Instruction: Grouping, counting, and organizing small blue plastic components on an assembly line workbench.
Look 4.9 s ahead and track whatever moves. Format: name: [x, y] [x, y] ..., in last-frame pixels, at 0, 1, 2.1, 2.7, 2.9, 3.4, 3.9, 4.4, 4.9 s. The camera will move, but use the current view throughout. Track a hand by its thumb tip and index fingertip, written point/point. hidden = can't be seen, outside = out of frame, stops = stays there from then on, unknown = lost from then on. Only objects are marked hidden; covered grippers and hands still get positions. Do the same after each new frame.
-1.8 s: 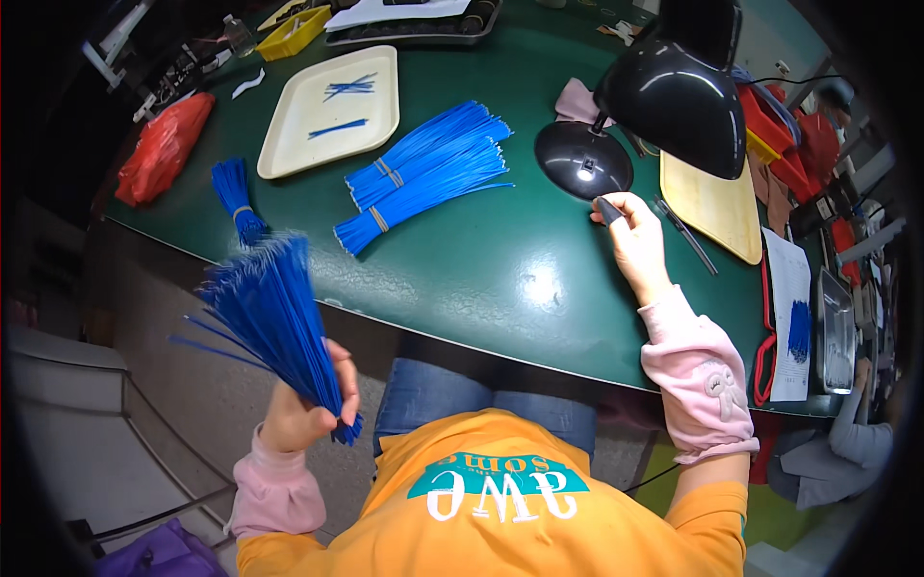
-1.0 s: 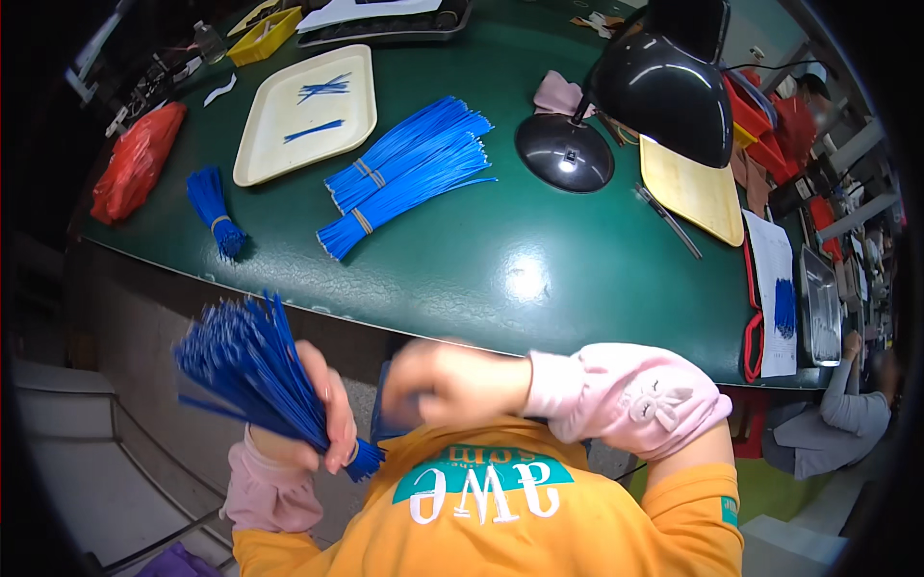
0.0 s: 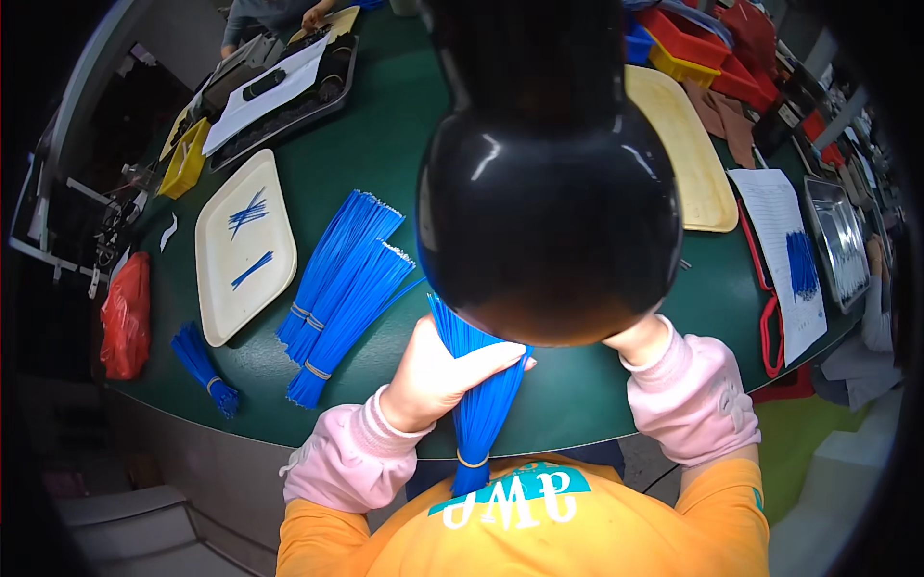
left hand: [519, 350]/[520, 320] [521, 358]/[512, 305] [508, 350]/[500, 303] [505, 347]/[495, 296] [515, 351]/[500, 299] [508, 348]/[504, 300] [511, 350]/[505, 300] [514, 351]/[502, 303] [513, 358]/[507, 310]
right hand: [569, 280]/[547, 240] [555, 320]/[548, 239] [532, 324]/[535, 237] [533, 328]/[534, 259] [531, 326]/[536, 257] [543, 318]/[539, 274] [544, 302]/[545, 258] [538, 322]/[530, 250] [530, 343]/[542, 253]

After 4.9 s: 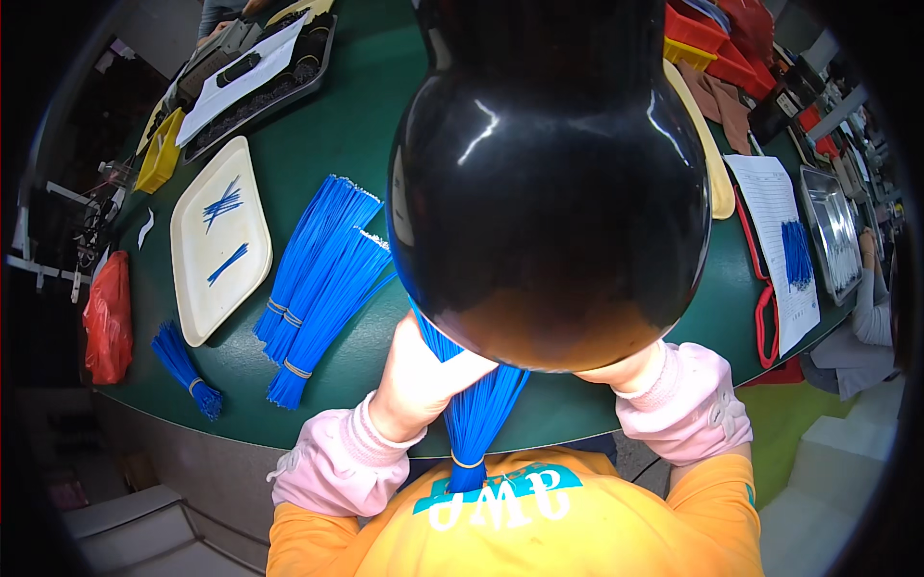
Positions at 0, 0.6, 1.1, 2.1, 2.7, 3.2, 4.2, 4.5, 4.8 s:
right hand: [523, 339]/[536, 242] [539, 309]/[547, 219] [531, 342]/[530, 285] [537, 343]/[530, 297] [539, 318]/[543, 255] [526, 334]/[527, 253] [515, 329]/[524, 253] [523, 320]/[531, 254] [520, 325]/[534, 252]

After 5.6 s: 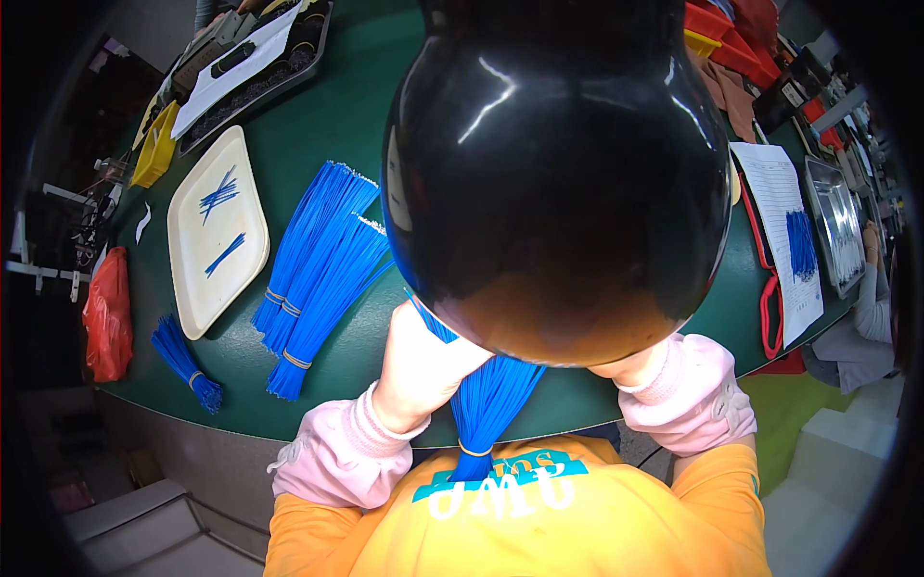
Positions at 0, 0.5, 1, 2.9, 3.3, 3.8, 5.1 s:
left hand: [508, 339]/[500, 295] [497, 351]/[495, 300] [489, 347]/[490, 309] [495, 336]/[496, 297] stops
right hand: [534, 291]/[535, 237] [521, 303]/[532, 222] [523, 324]/[529, 240] [537, 308]/[538, 244] [522, 312]/[531, 242] unknown

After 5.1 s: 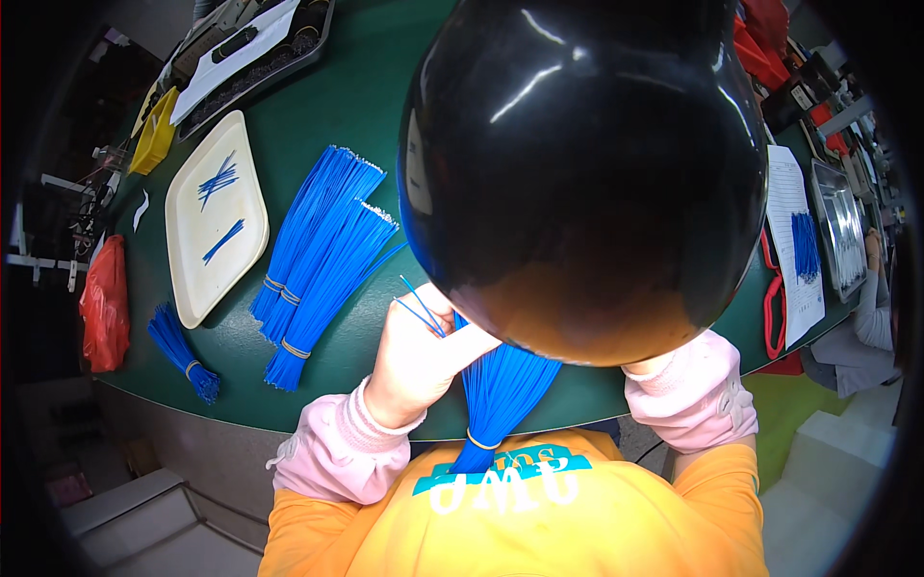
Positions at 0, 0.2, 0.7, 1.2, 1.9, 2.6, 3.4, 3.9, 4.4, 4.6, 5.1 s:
banded bundle of long blue wires: [507, 378] [509, 378] [511, 377] [514, 375] [517, 368] [518, 361] [497, 292] [307, 224] [430, 5] stops
left hand: [505, 333]/[509, 299] [506, 333]/[509, 294] [500, 331]/[500, 301] [509, 329]/[508, 295] [512, 337]/[510, 303] [523, 336]/[517, 306] [497, 375]/[457, 294] [314, 272]/[298, 223] [365, 63]/[356, 54] [356, 185]/[355, 157] [651, 296]/[673, 261]
right hand: [542, 306]/[541, 258] [536, 318]/[543, 259] [537, 314]/[547, 253] [550, 302]/[549, 259] [551, 287]/[552, 242] [560, 283]/[551, 248] [594, 207]/[589, 165] [528, 289]/[512, 283] [515, 300]/[497, 296] [536, 299]/[525, 291] [696, 312]/[692, 297]

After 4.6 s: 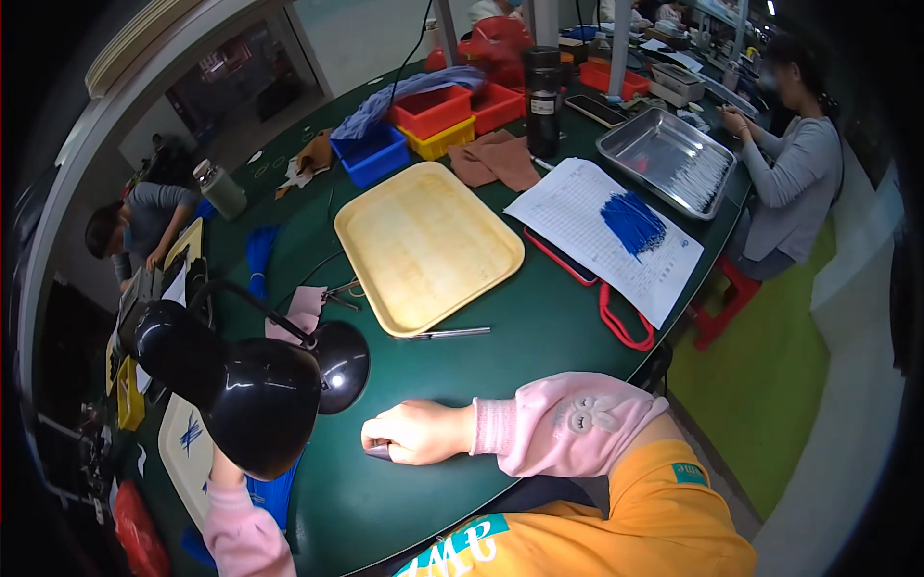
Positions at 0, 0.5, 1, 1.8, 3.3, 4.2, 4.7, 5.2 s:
bunch of short blue wires: [632, 224] [632, 224] [632, 224] [634, 236] [620, 239] [549, 189] [335, 493] [342, 490]
left hand: [257, 424]/[247, 409] [448, 407]/[445, 374] [604, 214]/[566, 229] [601, 224]/[659, 210] [592, 243]/[627, 222] [559, 213]/[556, 195] [368, 475]/[354, 479] [383, 471]/[359, 446]
right hand: [385, 448]/[377, 447] [517, 383]/[504, 376] [492, 393]/[486, 386] [497, 398]/[497, 390] [503, 400]/[504, 387] [513, 384]/[510, 382] [525, 383]/[511, 377] [346, 521]/[312, 508]

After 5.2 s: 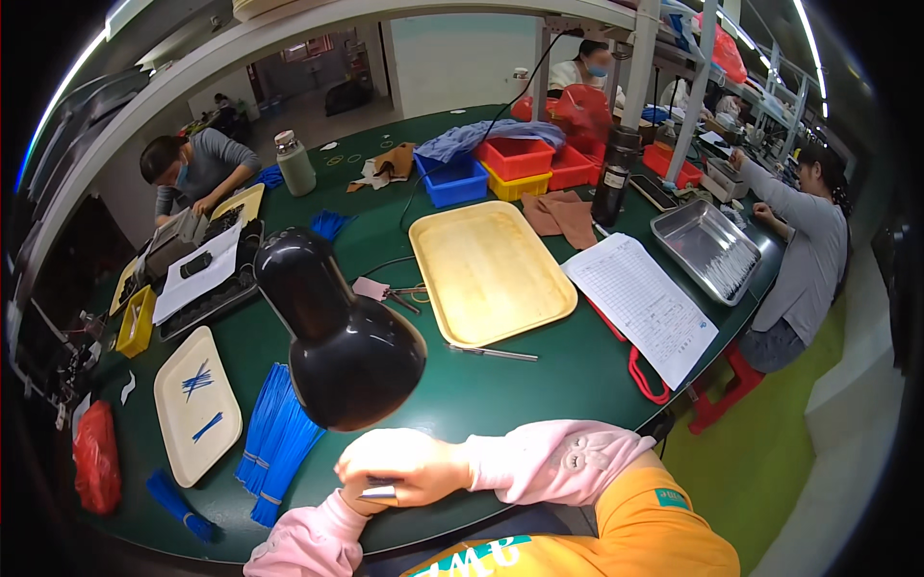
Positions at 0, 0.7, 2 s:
left hand: [413, 462]/[396, 434] [414, 470]/[404, 463] [419, 469]/[409, 460]
right hand: [374, 497]/[347, 475] [428, 412]/[408, 400] [501, 353]/[507, 348]

